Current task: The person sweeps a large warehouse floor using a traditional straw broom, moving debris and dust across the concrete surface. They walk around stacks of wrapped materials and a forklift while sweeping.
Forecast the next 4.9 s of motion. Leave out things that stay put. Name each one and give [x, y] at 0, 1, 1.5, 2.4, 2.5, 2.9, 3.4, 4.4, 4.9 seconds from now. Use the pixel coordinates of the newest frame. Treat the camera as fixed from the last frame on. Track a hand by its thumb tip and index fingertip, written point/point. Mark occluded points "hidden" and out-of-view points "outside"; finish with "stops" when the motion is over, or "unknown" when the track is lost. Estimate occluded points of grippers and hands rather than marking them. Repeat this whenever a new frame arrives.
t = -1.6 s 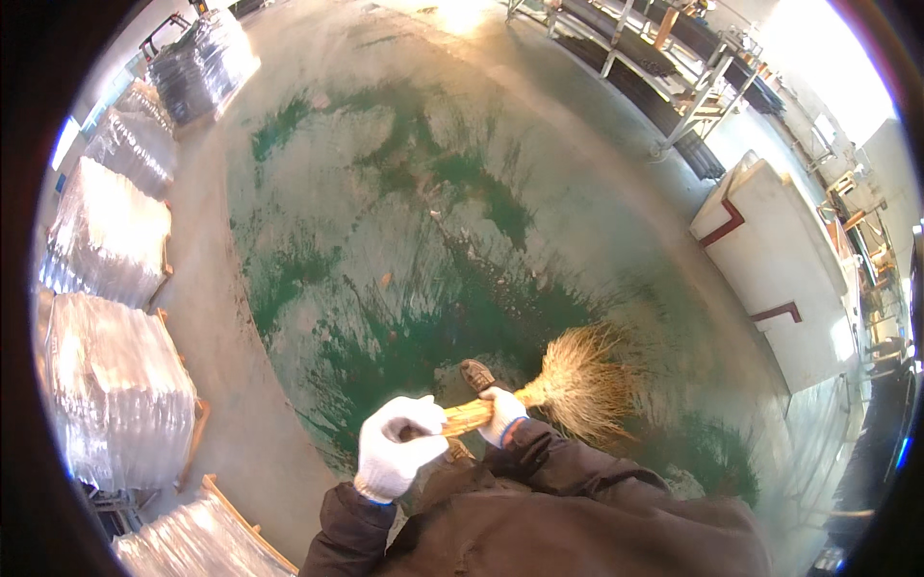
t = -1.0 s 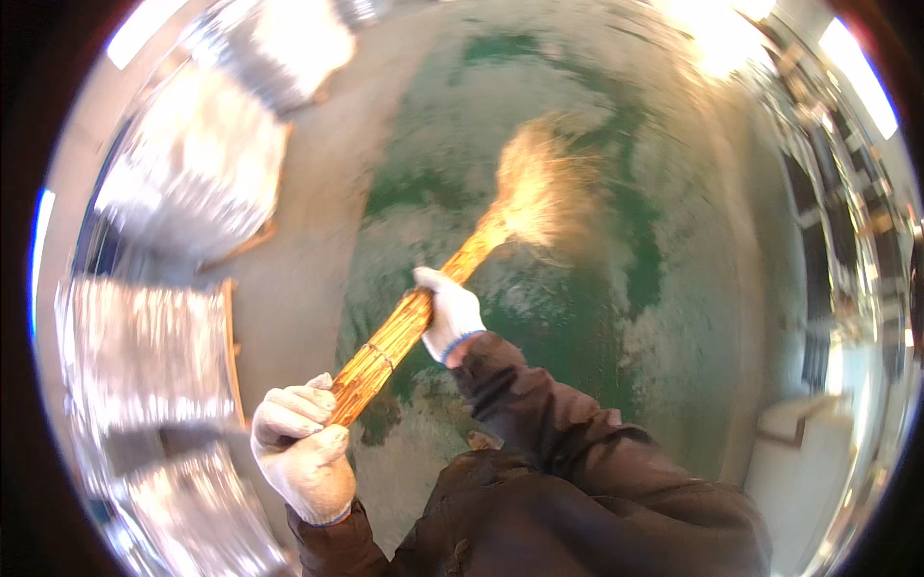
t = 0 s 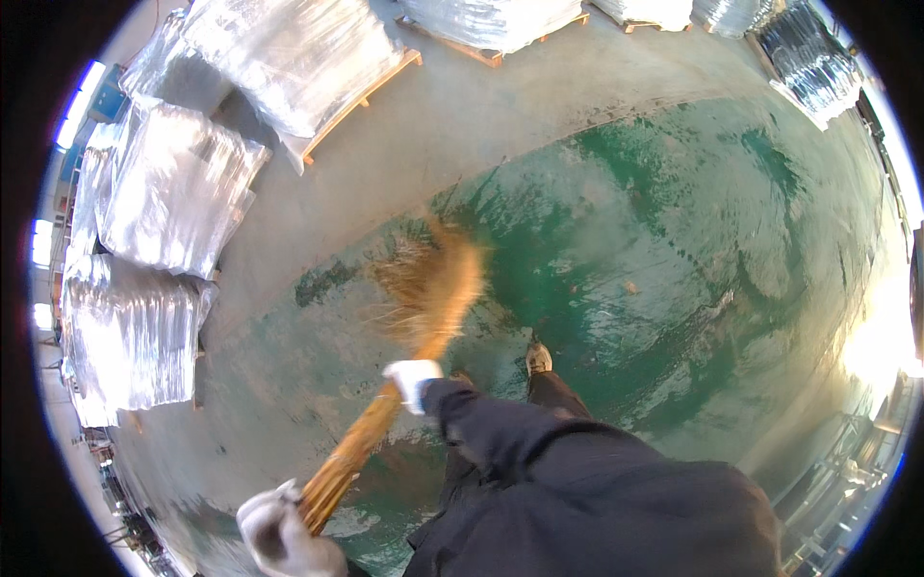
straw broom: [426, 351] [324, 263] [431, 186] [488, 15] [476, 9] [602, 33] [751, 73] [781, 190] [821, 157]
left hand: [289, 506]/[286, 508] [144, 497]/[151, 488] [307, 201]/[296, 203] outside outside outside outside [799, 90]/[806, 89] [808, 32]/[809, 35]
right hand: [396, 383]/[390, 375] [305, 315]/[311, 312] [422, 271]/[409, 254] [417, 56]/[413, 67] [405, 54]/[401, 64] [543, 59]/[540, 65] [715, 76]/[713, 77] [751, 181]/[745, 181] [797, 143]/[792, 143]

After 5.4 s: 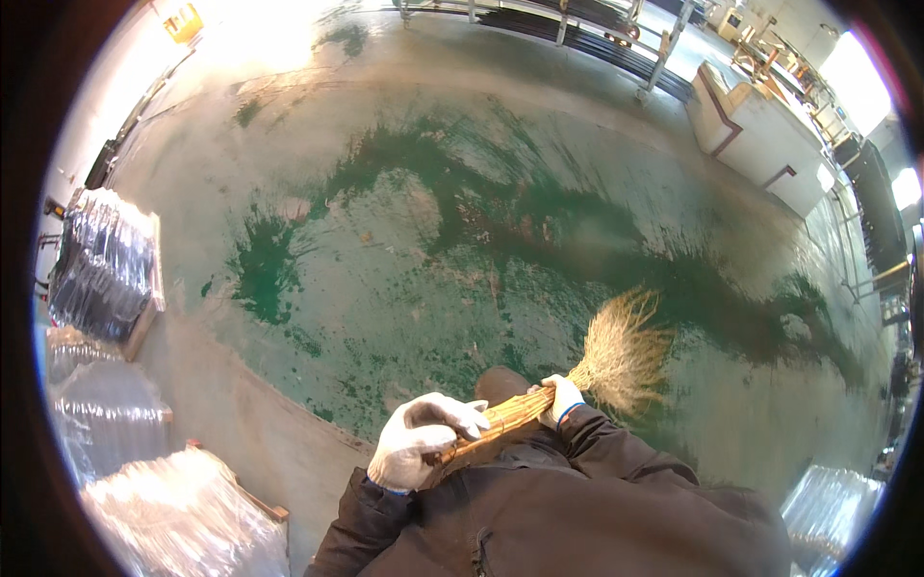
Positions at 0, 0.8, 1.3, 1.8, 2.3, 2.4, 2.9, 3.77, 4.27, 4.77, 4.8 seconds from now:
straw broom: [575, 382] [274, 159] [447, 221] [448, 154] [332, 80] [335, 87] [335, 112] [227, 139] [203, 164] [166, 142] [169, 142]
left hand: [447, 442]/[461, 424] [156, 240]/[160, 231] [260, 163]/[269, 159] [349, 96]/[356, 94] [246, 94]/[245, 92] [231, 106]/[230, 105] [260, 95]/[260, 91] [152, 153]/[153, 154] [154, 159]/[151, 157] [115, 165]/[116, 166] [115, 166]/[115, 168]
right hand: [543, 377]/[539, 382] [245, 213]/[246, 215] [401, 235]/[406, 244] [409, 190]/[411, 193] [314, 124]/[315, 129] [322, 131]/[322, 138] [337, 160]/[335, 165] [241, 173]/[243, 177] [213, 193]/[214, 196] [160, 176]/[162, 176] [161, 176]/[163, 177]

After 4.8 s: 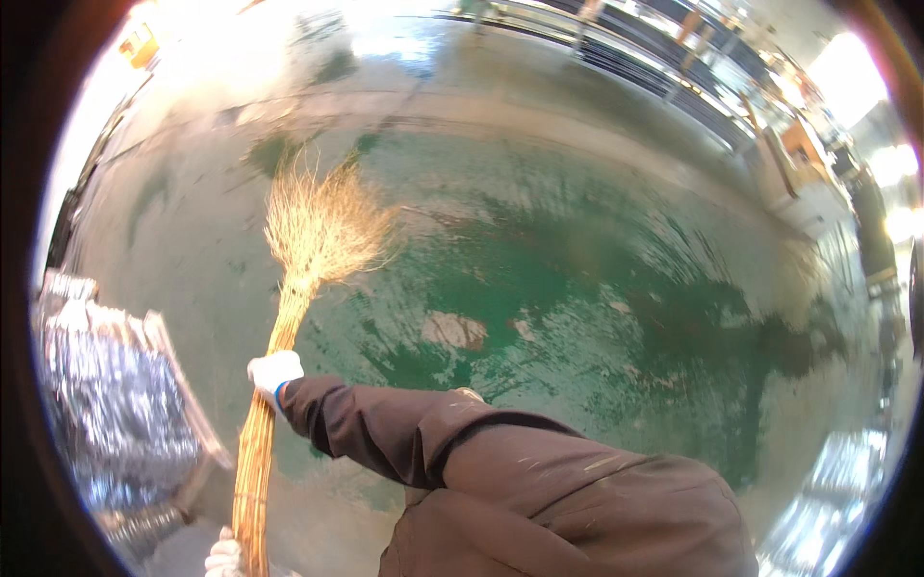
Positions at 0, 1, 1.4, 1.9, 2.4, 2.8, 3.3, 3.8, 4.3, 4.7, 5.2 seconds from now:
straw broom: [287, 323] [515, 332] [362, 196] [304, 151] [308, 158] [223, 140] [204, 137] [215, 145] [157, 162] [145, 172] [138, 194]
left hand: [237, 563]/[243, 562] [394, 305]/[400, 295] [252, 224]/[254, 212] [174, 184]/[174, 179] [225, 154]/[226, 148] [170, 148]/[168, 143] [139, 174]/[140, 170] [157, 161]/[159, 158] [116, 190]/[116, 187] [96, 210]/[98, 207] [104, 192]/[104, 189]
right hand: [260, 378]/[265, 376] [462, 348]/[466, 342] [320, 236]/[320, 238] [294, 203]/[295, 204] [317, 216]/[322, 211] [220, 190]/[221, 190] [213, 178]/[215, 181] [234, 179]/[236, 181] [158, 192]/[160, 196] [147, 201]/[149, 203] [154, 221]/[156, 222]

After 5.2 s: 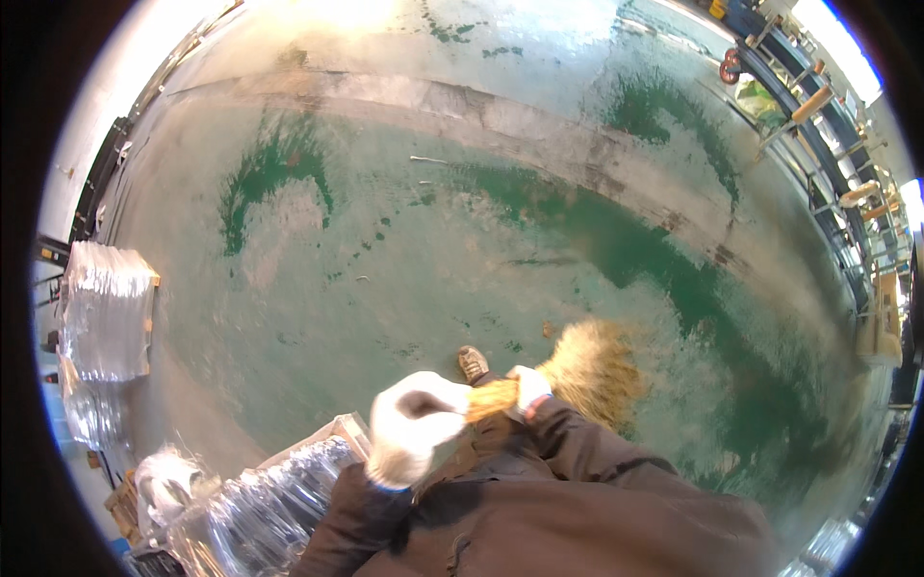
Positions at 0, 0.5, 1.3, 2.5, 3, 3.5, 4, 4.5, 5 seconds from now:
straw broom: [546, 379] [245, 235] [402, 219] [249, 247] [251, 140] [162, 199] [190, 177] [174, 157] [127, 255]
left hand: [443, 415]/[443, 403] [173, 389]/[161, 382] [276, 248]/[274, 238] [118, 185]/[100, 224] [249, 193]/[247, 191] [108, 152]/[108, 167] [148, 163]/[145, 164] [142, 188]/[142, 187] [97, 217]/[97, 218]
right hand: [501, 382]/[498, 380] [238, 272]/[239, 275] [408, 251]/[408, 254] [302, 321]/[312, 326] [269, 175]/[272, 177] [181, 253]/[188, 254] [226, 207]/[232, 210] [197, 174]/[194, 175] [155, 288]/[162, 289]

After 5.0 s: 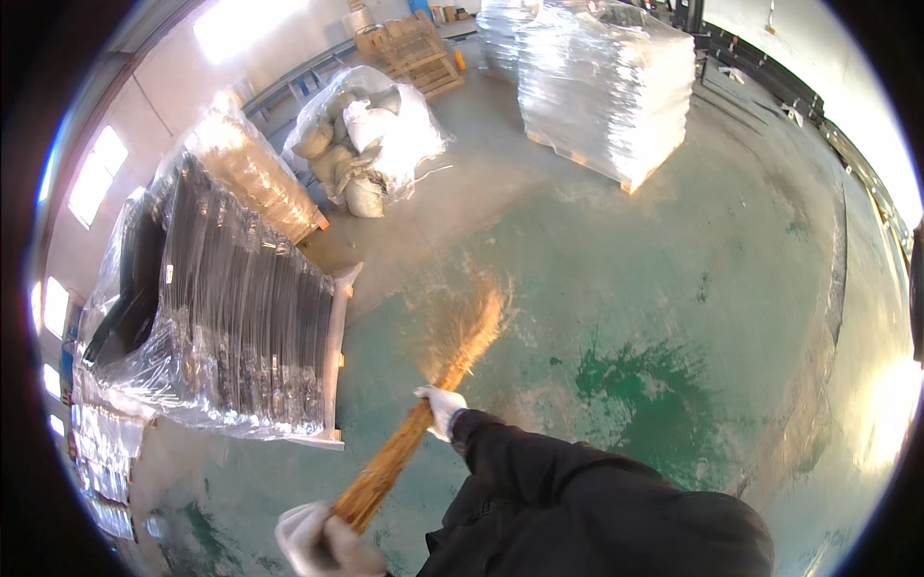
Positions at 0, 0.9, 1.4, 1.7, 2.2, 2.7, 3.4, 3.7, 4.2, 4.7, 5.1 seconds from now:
straw broom: [445, 382] [420, 184] [430, 163] [505, 151] [517, 88] [637, 140] [644, 183] [694, 196] [776, 177] [743, 268] [763, 325]
left hand: [330, 515]/[330, 511] [302, 182]/[303, 172] [351, 139]/[352, 136] [412, 126]/[414, 124] [455, 23]/[452, 27] [560, 82]/[564, 81] [658, 102]/[662, 101] [708, 108]/[712, 105] [739, 94]/[744, 96] [766, 184]/[769, 192] [805, 251]/[807, 256]
right hand: [419, 387]/[421, 393] [422, 224]/[420, 229] [412, 201]/[414, 205] [505, 182]/[505, 186] [485, 109]/[483, 113] [623, 157]/[621, 159] [633, 233]/[631, 229] [678, 230]/[674, 230] [759, 187]/[757, 189] [712, 296]/[708, 296] [725, 353]/[725, 347]

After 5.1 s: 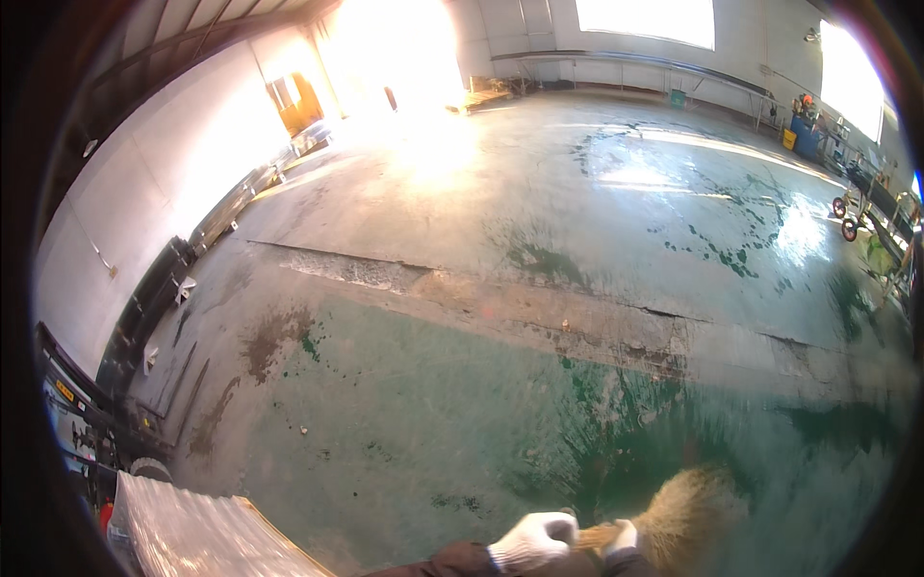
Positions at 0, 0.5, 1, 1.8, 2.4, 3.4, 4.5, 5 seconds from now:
straw broom: [635, 532] [470, 370] [432, 303] [472, 189] [440, 176] [453, 185] [450, 311] [470, 271]
dark pouch with strap: hidden hidden hidden hidden hidden hidden [551, 138] [532, 144]
left hand: [567, 551]/[572, 543] [408, 437]/[405, 426] [306, 298]/[301, 288] [436, 191]/[434, 188] [412, 170]/[411, 167] [388, 182]/[387, 180] [313, 315]/[315, 321] [435, 276]/[433, 274]
right hand: [618, 521]/[608, 523] [457, 383]/[452, 392] [422, 339]/[423, 345] [489, 252]/[493, 265] [506, 227]/[509, 235] [502, 235]/[507, 241] [602, 103]/[596, 102] [585, 86]/[581, 84]

